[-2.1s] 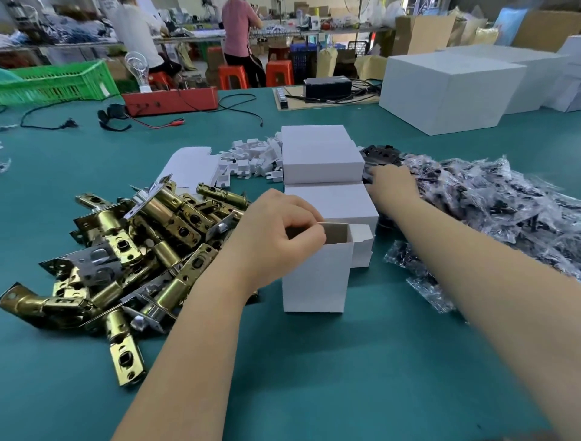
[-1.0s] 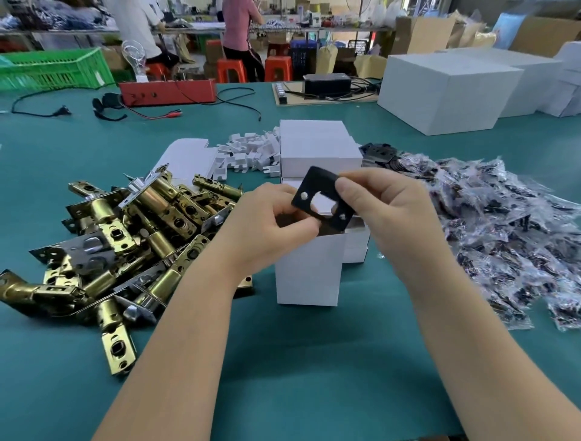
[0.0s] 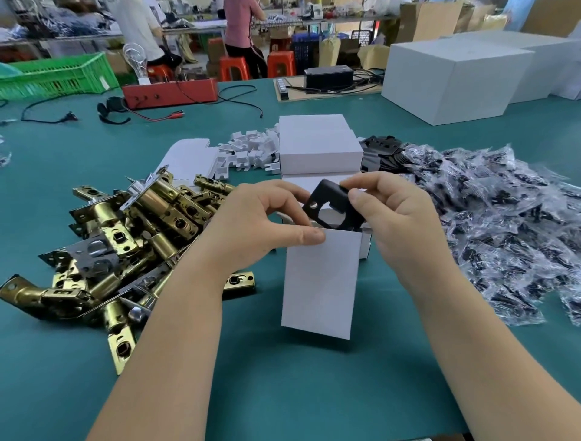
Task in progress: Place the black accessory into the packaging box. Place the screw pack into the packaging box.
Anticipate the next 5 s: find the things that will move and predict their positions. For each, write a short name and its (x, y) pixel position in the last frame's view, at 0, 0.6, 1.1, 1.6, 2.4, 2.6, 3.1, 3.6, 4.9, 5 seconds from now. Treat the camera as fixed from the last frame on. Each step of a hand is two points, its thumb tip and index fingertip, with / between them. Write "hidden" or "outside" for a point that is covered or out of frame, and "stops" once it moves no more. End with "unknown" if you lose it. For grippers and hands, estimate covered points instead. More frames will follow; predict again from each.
small white packaging box: (320, 278) (321, 281) (330, 262) (333, 270) (333, 268) (333, 268) (331, 268) (335, 264) (338, 269) (338, 268)
clear bag of screws: hidden hidden hidden hidden (377, 196) (359, 229) hidden hidden hidden hidden
left hand: (330, 239)/(313, 229) (334, 261)/(320, 235) (338, 248)/(330, 237) (322, 245)/(324, 246) (325, 241)/(329, 239) (324, 240)/(327, 238) (318, 240)/(327, 235) (293, 238)/(311, 229) (319, 247)/(342, 236) (322, 248)/(340, 234)
right hand: (348, 189)/(339, 187) (343, 203)/(325, 231) (395, 212)/(400, 187) (412, 216)/(412, 213) (378, 175)/(374, 157) (345, 208)/(348, 187) (323, 242)/(334, 263) (361, 245)/(354, 204) (361, 227)/(336, 239) (353, 227)/(337, 232)

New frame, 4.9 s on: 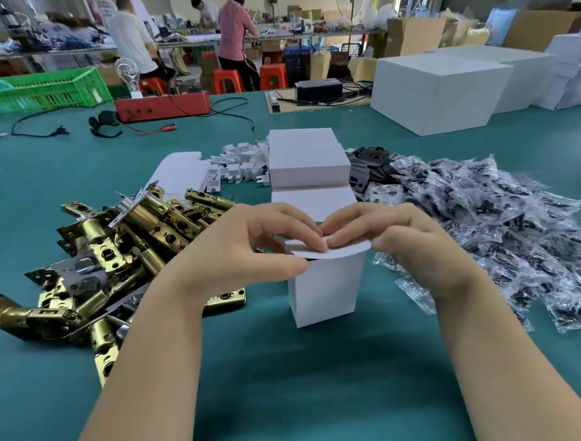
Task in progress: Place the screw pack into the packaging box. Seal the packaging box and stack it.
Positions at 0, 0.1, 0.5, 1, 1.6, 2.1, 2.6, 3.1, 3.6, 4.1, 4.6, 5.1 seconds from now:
small white packaging box: (327, 284) (325, 285) (320, 280) (328, 282) (316, 273) (320, 282) (311, 280) (330, 278) (312, 188) (313, 193) (310, 194) (315, 192)
stack of white boxes: (314, 204) (314, 204) (314, 204) (314, 204) (314, 204) (314, 204) (314, 204) (314, 204) (314, 204) (314, 204) (315, 247) (317, 244)
left hand: (307, 262)/(329, 251) (310, 263)/(327, 249) (314, 235)/(325, 218) (319, 248)/(329, 227) (311, 226)/(311, 220) (315, 262)/(323, 238) (313, 245)/(323, 226) (321, 248)/(328, 215) (256, 178)/(272, 178) (276, 186)/(262, 167) (258, 177)/(301, 168) (303, 267)/(289, 213)
right hand: (350, 240)/(324, 254) (341, 241)/(325, 246) (335, 230)/(327, 215) (341, 256)/(327, 225) (332, 222)/(323, 214) (328, 243)/(325, 232) (337, 248)/(318, 234) (329, 251)/(322, 220) (329, 217)/(344, 170) (337, 209)/(354, 169) (348, 193)/(340, 171) (335, 278)/(328, 209)

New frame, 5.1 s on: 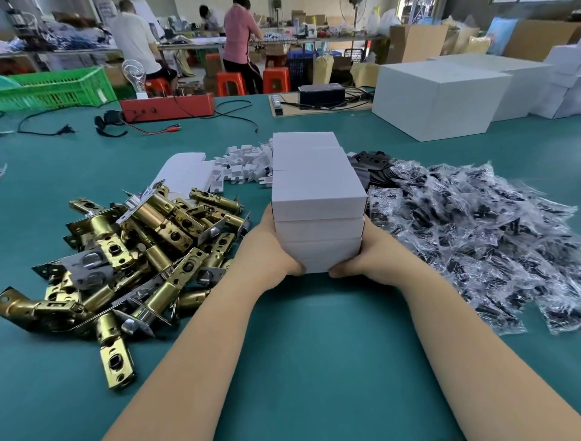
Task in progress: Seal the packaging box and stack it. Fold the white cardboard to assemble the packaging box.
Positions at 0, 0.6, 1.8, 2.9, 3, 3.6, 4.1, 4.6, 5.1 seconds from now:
small white packaging box: (319, 192) (316, 180) (347, 178) stops
stack of white boxes: (319, 244) (320, 231) (320, 226) hidden hidden (362, 209) stops
white folding cardboard box: (183, 175) (183, 175) (195, 154) (311, 219) (316, 223) (294, 252) (309, 297) (319, 246) (313, 251)
left hand: (304, 266)/(291, 214) (301, 251)/(288, 200) (188, 179)/(190, 184) (301, 208)/(316, 200) (307, 212)/(326, 204) (290, 194)/(325, 197) (342, 249)/(373, 254) (316, 211)/(324, 221) (278, 188)/(299, 198)
right hand: (335, 278)/(330, 210) (332, 256)/(336, 209) (339, 216)/(351, 187) (341, 224)/(339, 186) (332, 230)/(339, 189) (329, 230)/(343, 187) (344, 223)/(346, 244) (343, 215)/(345, 248) (341, 215)/(346, 248)

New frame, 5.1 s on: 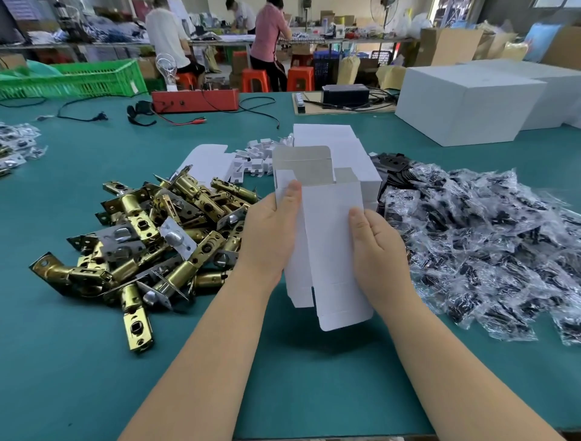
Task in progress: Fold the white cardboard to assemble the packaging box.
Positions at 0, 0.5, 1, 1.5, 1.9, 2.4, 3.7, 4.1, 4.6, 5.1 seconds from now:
white folding cardboard box: (322, 238) (334, 202) (338, 242) (331, 254) (330, 274) (342, 279) (335, 197) (347, 201) (347, 210) (350, 201)
left hand: (294, 179)/(313, 190) (324, 191)/(323, 184) (329, 196)/(323, 151) (302, 182)/(328, 205) (296, 213)/(298, 156) (327, 201)/(340, 208) (280, 189)/(281, 153) (283, 196)/(294, 153) (273, 172)/(288, 158) (274, 169)/(292, 150)
right hand: (353, 210)/(356, 242) (365, 205)/(343, 200) (332, 227)/(369, 165) (325, 231)/(351, 172) (329, 228)/(338, 209) (334, 224)/(333, 207) (384, 205)/(369, 198) (388, 203)/(372, 191) (348, 224)/(355, 196) (351, 218)/(352, 195)

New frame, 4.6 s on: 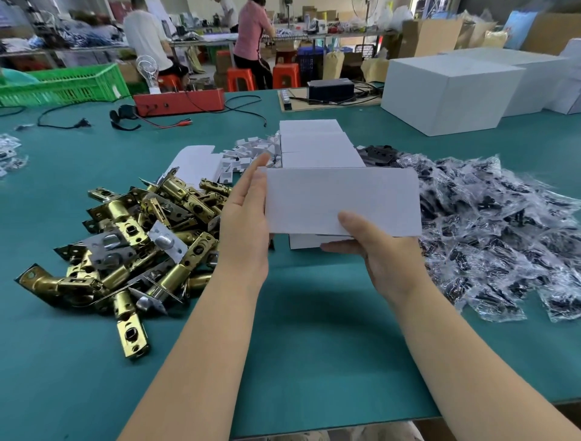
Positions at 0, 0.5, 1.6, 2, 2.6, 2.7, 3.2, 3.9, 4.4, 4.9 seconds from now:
white folding cardboard box: (338, 202) (340, 193) (355, 175) (348, 177) (350, 191) (350, 191) (337, 232) (319, 242) stops
left hand: (262, 168)/(276, 153) (263, 165)/(280, 145) (338, 219)/(298, 161) (327, 217)/(308, 181) (326, 232)/(317, 194) (328, 232)/(316, 195) (340, 255)/(347, 240) (292, 188)/(324, 204) (298, 230)/(328, 209) (305, 213)/(284, 238)
right hand: (339, 216)/(345, 188) (342, 209)/(342, 187) (404, 180)/(384, 152) (392, 184)/(389, 152) (378, 202)/(372, 169) (374, 207)/(367, 172) (330, 242)/(343, 185) (297, 260)/(318, 194) (297, 262)/(319, 198) (287, 260)/(317, 198)

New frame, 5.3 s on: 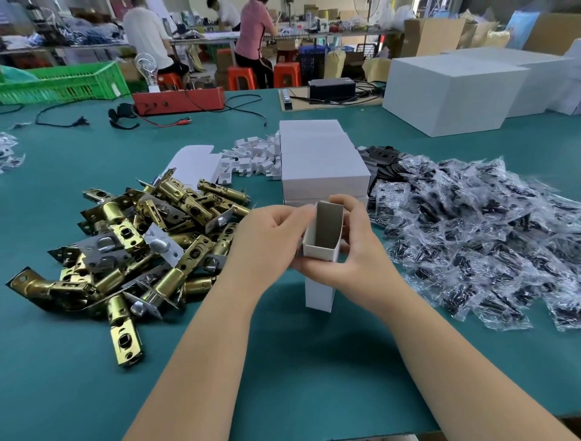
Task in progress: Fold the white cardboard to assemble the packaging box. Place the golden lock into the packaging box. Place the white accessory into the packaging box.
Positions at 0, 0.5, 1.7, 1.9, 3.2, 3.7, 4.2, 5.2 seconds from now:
golden door latch: (184, 200) hidden (215, 142) (290, 168) (342, 229) (337, 225) stops
left hand: (312, 205)/(310, 241) (191, 188)/(218, 172) (215, 98)/(213, 103) (287, 117)/(285, 129) (260, 165)/(259, 179) (271, 172)/(269, 165) (264, 171)/(262, 164) (309, 164)/(324, 135)
right hand: (290, 263)/(321, 201) (291, 267)/(321, 196) (292, 267)/(323, 196) (290, 266)/(323, 194) (296, 256)/(344, 192) (294, 261)/(334, 193) (295, 260)/(332, 193) (291, 256)/(326, 194)

